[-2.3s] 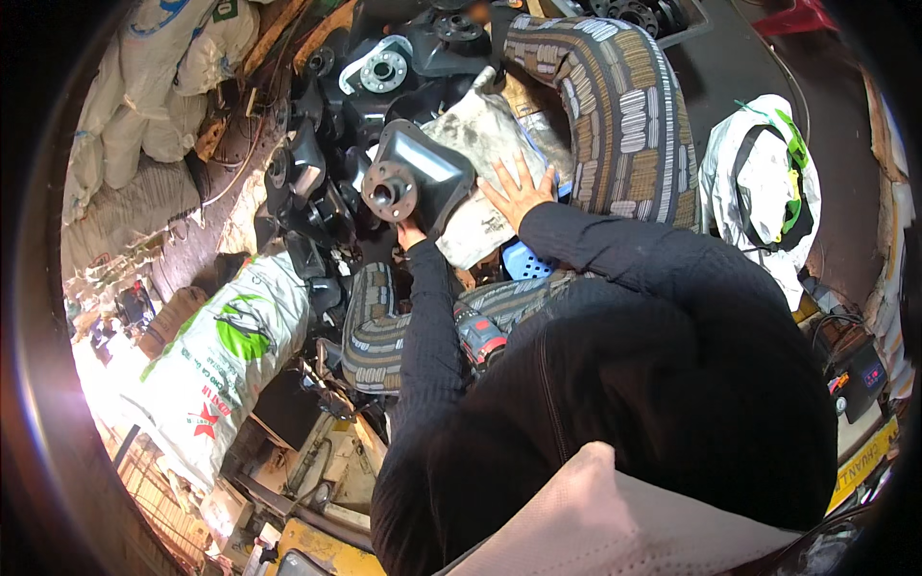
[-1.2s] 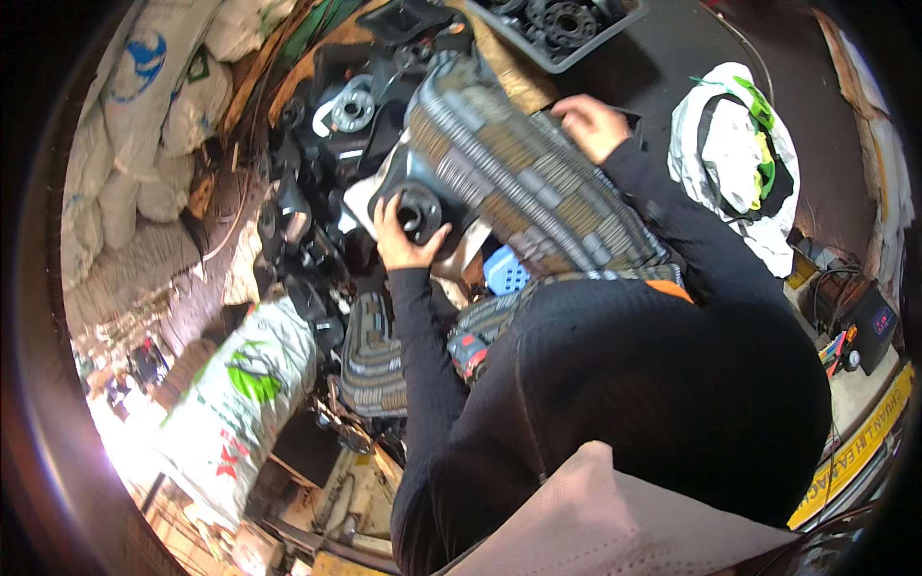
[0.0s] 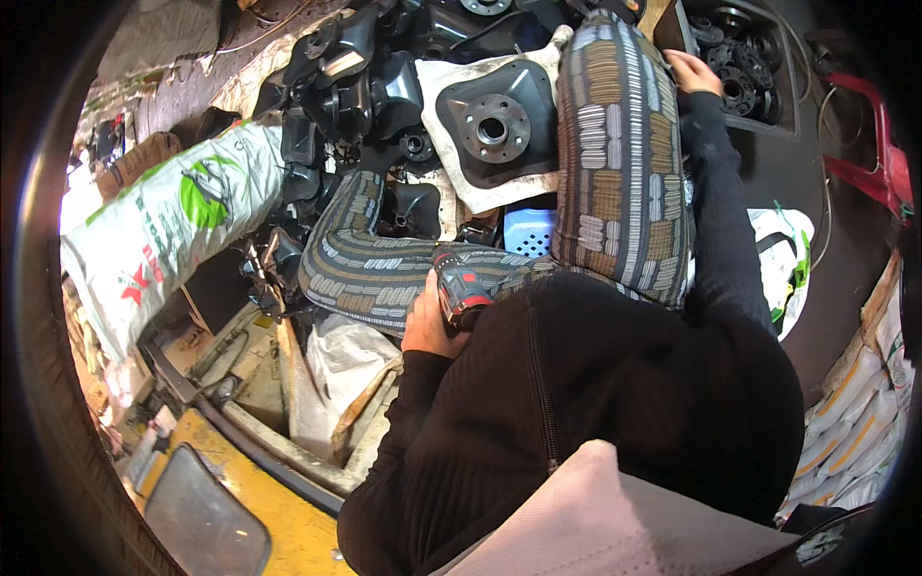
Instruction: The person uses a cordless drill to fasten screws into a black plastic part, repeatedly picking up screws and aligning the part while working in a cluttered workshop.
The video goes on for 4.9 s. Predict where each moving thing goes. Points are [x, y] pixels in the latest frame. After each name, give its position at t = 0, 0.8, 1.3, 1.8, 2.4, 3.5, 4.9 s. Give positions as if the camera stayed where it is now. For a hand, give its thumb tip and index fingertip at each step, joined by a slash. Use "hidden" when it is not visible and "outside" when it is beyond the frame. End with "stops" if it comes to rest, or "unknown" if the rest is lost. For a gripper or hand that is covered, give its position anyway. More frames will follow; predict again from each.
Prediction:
blue and red cordless drill: [458, 288] [422, 262] [422, 242] [425, 220] [422, 134] [445, 209] [457, 313]
black plastic horn with flange: [496, 122] [496, 122] [496, 122] [496, 122] [498, 118] [489, 110] [402, 57]
left hand: [467, 332]/[429, 276] [464, 291]/[422, 229] [461, 271]/[425, 211] [457, 251]/[445, 236] [438, 171]/[437, 126] [458, 234]/[434, 186] [250, 134]/[248, 129]
right hand: [671, 57]/[668, 52] [520, 131]/[510, 128] [517, 129]/[510, 121] [517, 127]/[507, 121] [502, 133]/[505, 119] [507, 128]/[510, 114] outside/[324, 543]

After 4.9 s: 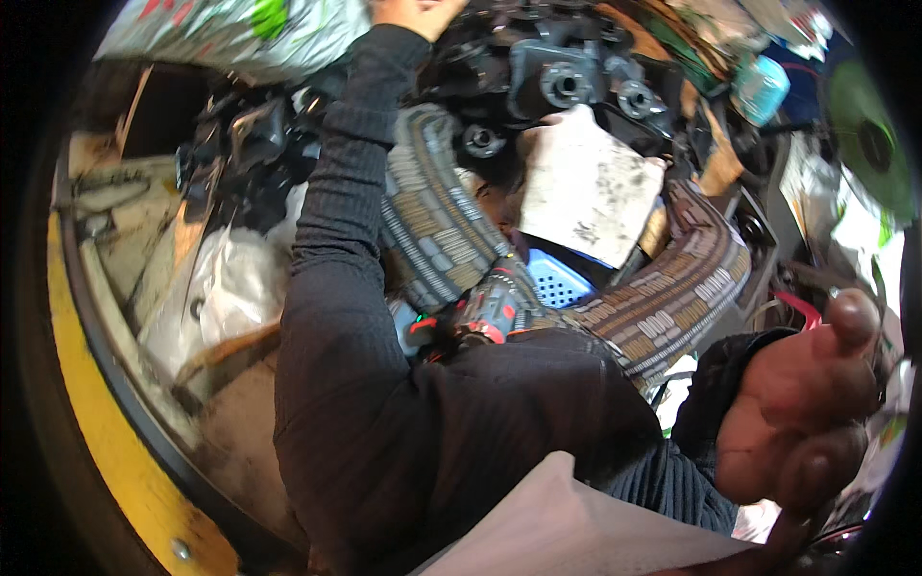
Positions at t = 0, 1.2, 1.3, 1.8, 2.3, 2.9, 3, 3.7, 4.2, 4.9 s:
black square plastic horn: hidden hidden hidden hidden [653, 175] [735, 257] [735, 257] [735, 257] [735, 257] [638, 194]
round black flange with holes: hidden hidden hidden hidden hidden hidden hidden hidden [759, 205] [601, 178]
left hand: outside [377, 157]/[364, 155] [367, 159]/[356, 156] [300, 160]/[294, 155] [480, 93]/[490, 64] [624, 142]/[633, 131] [736, 202]/[747, 196] [691, 236]/[705, 222] [765, 224]/[768, 213] [607, 211]/[605, 182]
right hand: [761, 492]/[748, 448] [716, 343]/[719, 345] [708, 345]/[708, 350] [719, 330]/[717, 324] [646, 301]/[651, 293] [614, 298]/[629, 291] [612, 295]/[629, 289] [618, 291]/[623, 289] [610, 291]/[622, 287] [623, 306]/[633, 305]

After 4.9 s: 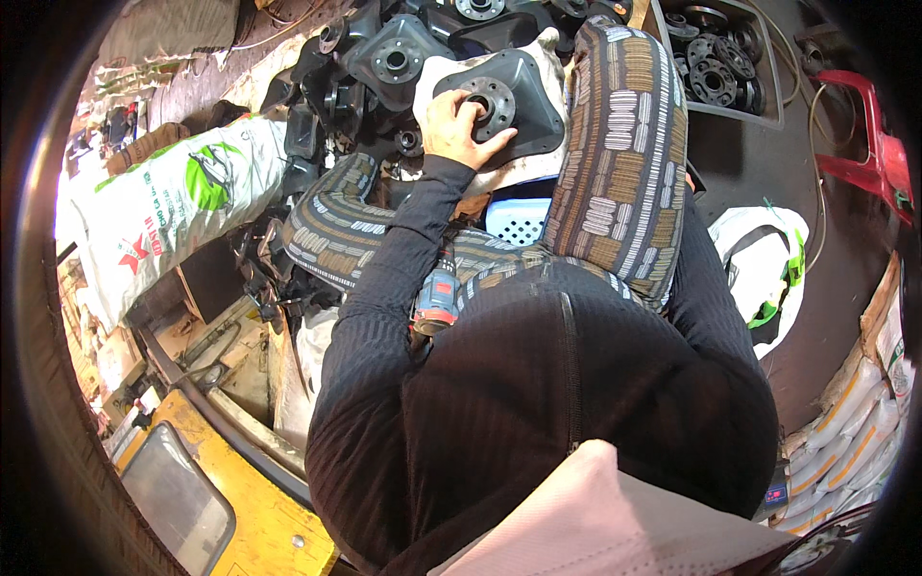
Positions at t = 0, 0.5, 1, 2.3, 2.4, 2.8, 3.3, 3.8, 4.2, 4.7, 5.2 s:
blue and red cordless drill: [436, 298] [436, 298] [436, 298] [365, 277] [364, 274] [395, 258] [373, 231] [386, 232] [401, 236] [377, 235] [383, 239]
handful of silver screws: hidden hidden hidden [657, 104] [624, 106] [519, 132] [515, 149] [513, 150] [513, 144] [512, 158] [514, 166]
left hand: [508, 133]/[481, 112] [513, 135]/[484, 108] [511, 137]/[480, 107] [387, 310]/[353, 228] [398, 303]/[364, 223] [427, 263]/[414, 225] [409, 255]/[402, 224] [416, 263]/[399, 228] [424, 268]/[403, 222] [400, 257]/[396, 238] [406, 263]/[394, 216]
right hand: [663, 187]/[676, 180] [669, 193]/[678, 186] [676, 197]/[682, 188] [707, 101]/[691, 68] [664, 87]/[646, 61] [530, 101]/[512, 101] [502, 117]/[475, 119] [503, 112]/[462, 119] [513, 110]/[473, 110] [500, 125]/[476, 133] [492, 137]/[480, 145]

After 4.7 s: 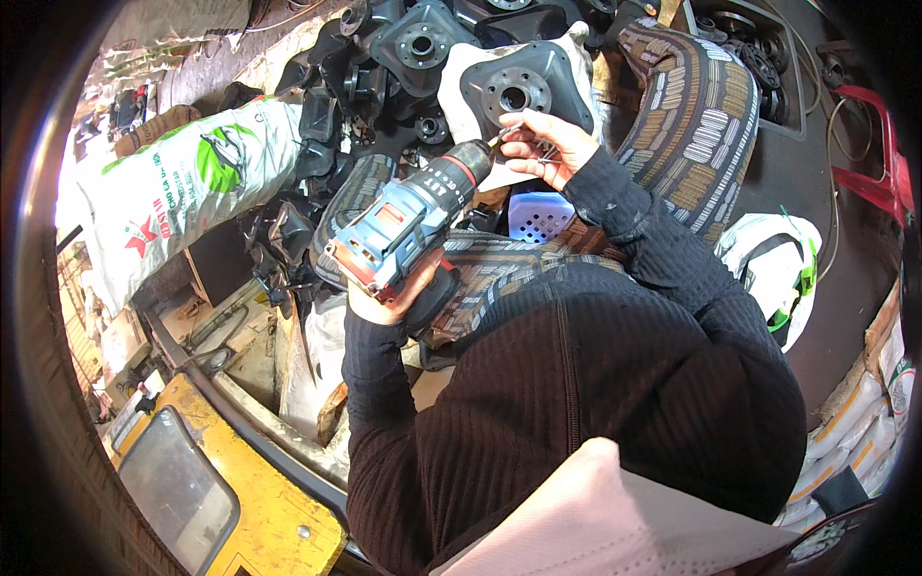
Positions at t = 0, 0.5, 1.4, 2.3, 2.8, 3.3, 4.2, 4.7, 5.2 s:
blue and red cordless drill: [405, 223] [412, 228] [419, 125] [428, 108] [417, 137] [446, 165] [433, 179] [439, 182] [468, 198]
round black flange with holes: [514, 96] [514, 96] [512, 108] [507, 116] [511, 102] stops
handful of silver screws: [545, 151] [546, 159] hidden hidden [584, 134] [562, 133] [556, 158] [551, 163] [546, 163]
left hand: [425, 246]/[422, 227] [432, 253]/[422, 205] [434, 160]/[413, 121] [428, 141]/[421, 113] [445, 175]/[437, 138] [472, 207]/[466, 168] [453, 210]/[449, 188] [458, 208]/[460, 184] [465, 216]/[461, 164]
right hand: [534, 117]/[508, 123] [524, 129]/[511, 135] [539, 100]/[544, 107] [530, 110]/[532, 114] [576, 101]/[558, 95] [570, 94]/[525, 95] [544, 118]/[528, 118] [540, 125]/[523, 123] [533, 127]/[520, 129]

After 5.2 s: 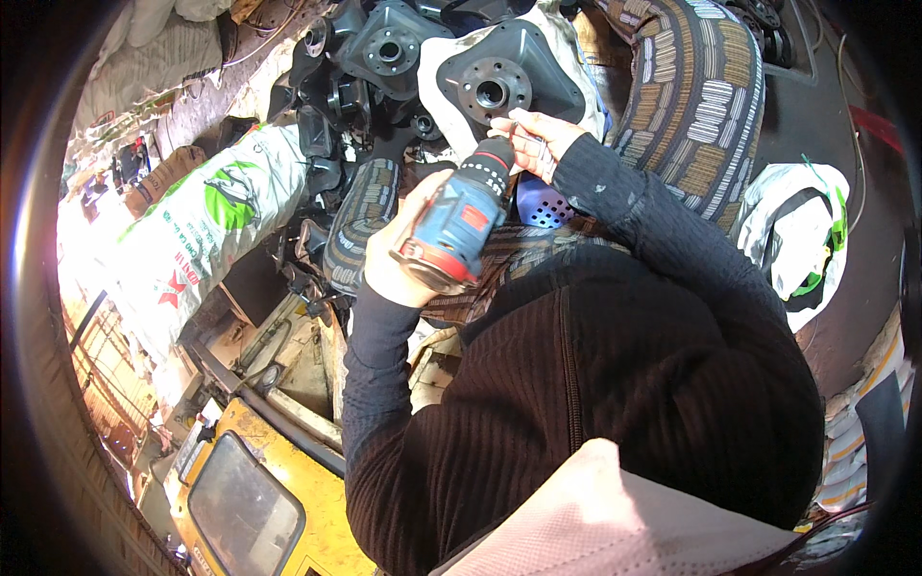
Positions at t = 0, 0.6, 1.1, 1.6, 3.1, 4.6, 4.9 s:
blue and red cordless drill: [458, 216] [445, 157] [521, 158] [392, 174] [449, 253] [456, 181] [460, 173]
left hand: [460, 233]/[446, 180] [447, 203]/[429, 148] [499, 181]/[508, 120] [424, 202]/[421, 194] [458, 271]/[449, 230] [453, 214]/[437, 154] [458, 202]/[451, 138]
right hand: [521, 116]/[507, 120] [528, 121]/[523, 122] [525, 144]/[523, 144] [552, 114]/[531, 108] [513, 148]/[496, 136] [524, 98]/[530, 95] [523, 104]/[527, 101]

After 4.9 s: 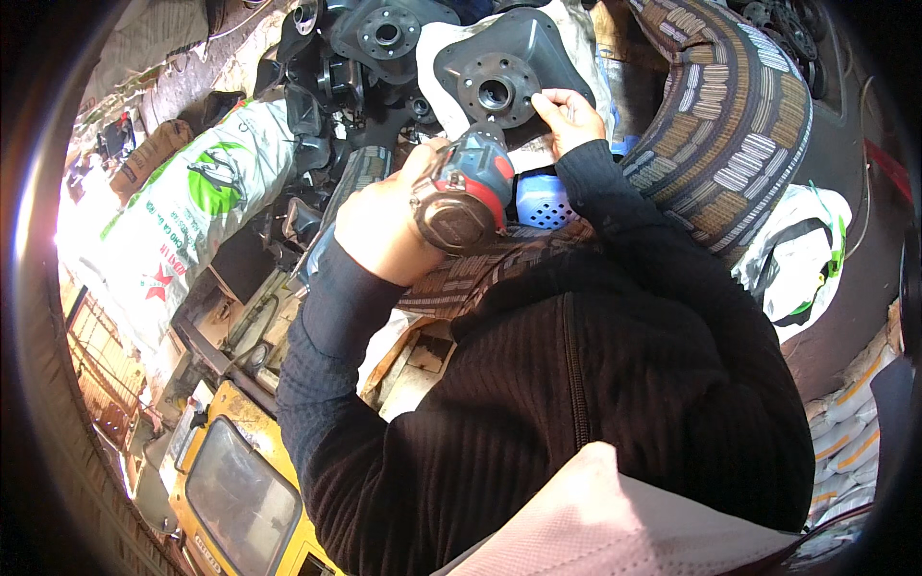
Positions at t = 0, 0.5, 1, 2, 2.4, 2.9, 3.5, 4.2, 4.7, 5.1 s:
blue and red cordless drill: [465, 190] [433, 165] [424, 227] [430, 255] [440, 246] [466, 238] [455, 190] [443, 205] [448, 155] [462, 151]
left hand: [461, 220]/[457, 151] [437, 208]/[430, 157] [452, 258]/[441, 232] [449, 281]/[433, 256] [465, 261]/[452, 234] [459, 246]/[450, 205] [470, 223]/[458, 181] [466, 229]/[455, 188] [454, 199]/[446, 150] [466, 184]/[467, 132]
right hand: [532, 102]/[537, 97] [528, 101]/[534, 99] [585, 103]/[566, 88] [514, 122]/[532, 135] [512, 105]/[531, 126] [519, 104]/[517, 119] [527, 102]/[519, 117] [523, 106]/[496, 109] [557, 88]/[548, 87] [531, 75]/[528, 78]

